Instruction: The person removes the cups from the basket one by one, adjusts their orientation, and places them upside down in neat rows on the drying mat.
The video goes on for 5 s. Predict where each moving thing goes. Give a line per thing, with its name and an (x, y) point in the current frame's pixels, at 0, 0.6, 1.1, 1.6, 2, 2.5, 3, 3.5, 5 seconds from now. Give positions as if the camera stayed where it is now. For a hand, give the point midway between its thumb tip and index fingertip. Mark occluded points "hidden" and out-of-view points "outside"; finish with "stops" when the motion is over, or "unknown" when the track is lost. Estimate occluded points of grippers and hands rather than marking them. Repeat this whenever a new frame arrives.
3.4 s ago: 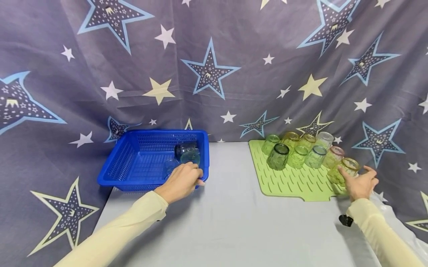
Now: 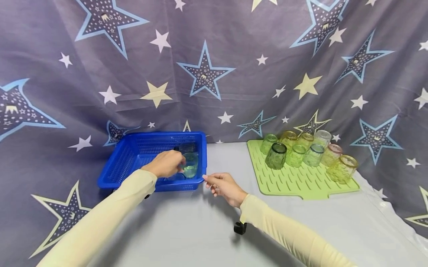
clear blue glass cup: hidden (169, 171) (166, 167) (169, 157) (182, 160) (198, 164) (207, 161) (217, 162) (288, 173)
left hand: (181, 169) (164, 165) (150, 160) (153, 159) (165, 163) (182, 167) (188, 174) (195, 181) (194, 182)
right hand: (199, 178) (199, 178) (199, 178) (199, 179) (197, 174) (200, 161) (208, 158) (217, 159) (288, 164)

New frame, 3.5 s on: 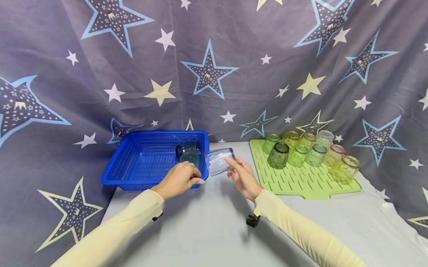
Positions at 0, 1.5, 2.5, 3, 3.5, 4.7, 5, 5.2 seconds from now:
clear blue glass cup: (220, 161) (290, 172) (323, 172) stops
left hand: (198, 179) (197, 181) (197, 180) (197, 180) (197, 180) (191, 176) (187, 174) (184, 174)
right hand: (220, 157) (290, 164) (320, 163) (322, 163) (327, 158) (277, 159) (255, 164) (240, 168)

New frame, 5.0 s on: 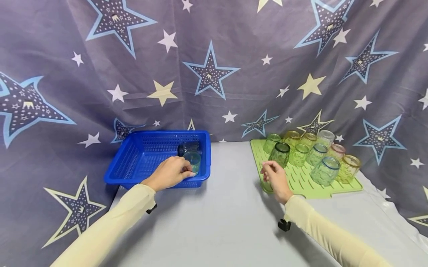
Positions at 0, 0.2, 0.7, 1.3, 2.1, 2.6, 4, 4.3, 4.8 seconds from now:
pale green glass cup: (193, 162) (193, 162) (193, 162) (193, 162) (191, 164) (186, 165) (200, 159) (203, 161) (221, 160)
left hand: (189, 173) (186, 173) (180, 170) (181, 166) (178, 171) (175, 165) (184, 162) (189, 165) (201, 178)
right hand: (256, 163) (241, 167) (210, 177) (200, 177) (201, 178) (201, 178) (202, 159) (205, 158) (220, 156)

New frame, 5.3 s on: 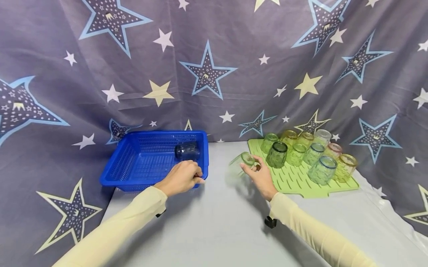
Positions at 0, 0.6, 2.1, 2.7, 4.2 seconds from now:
pale green glass cup: (241, 164) (275, 173) (305, 173) stops
left hand: (198, 179) (198, 179) (198, 179) (198, 179) (178, 167)
right hand: (239, 159) (275, 164) (301, 166) (299, 165) (207, 173)

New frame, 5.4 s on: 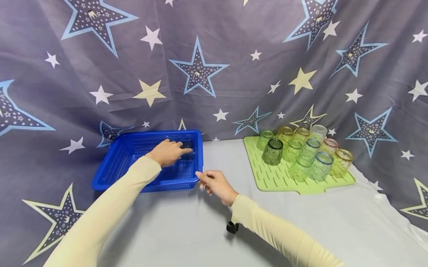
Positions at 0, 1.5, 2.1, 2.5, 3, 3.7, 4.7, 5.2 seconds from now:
smoky grey glass cup: (183, 151) (172, 157) (181, 154) (185, 154) (196, 156) (213, 155) (239, 163) (263, 165)
left hand: (180, 154) (166, 153) (167, 150) (169, 150) (177, 154) (193, 180) stops
right hand: (193, 178) (193, 178) (194, 174) (194, 162) (197, 154) (212, 151) (237, 157) (261, 159)

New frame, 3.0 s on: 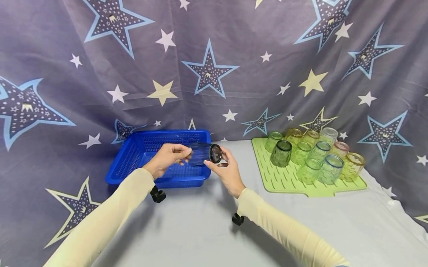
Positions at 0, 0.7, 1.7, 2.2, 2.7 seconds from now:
smoky grey glass cup: (205, 154) (222, 154) (247, 163) (271, 166) (285, 171)
left hand: (187, 152) (202, 178) stops
right hand: (206, 153) (221, 150) (245, 157) (269, 160) (283, 163)

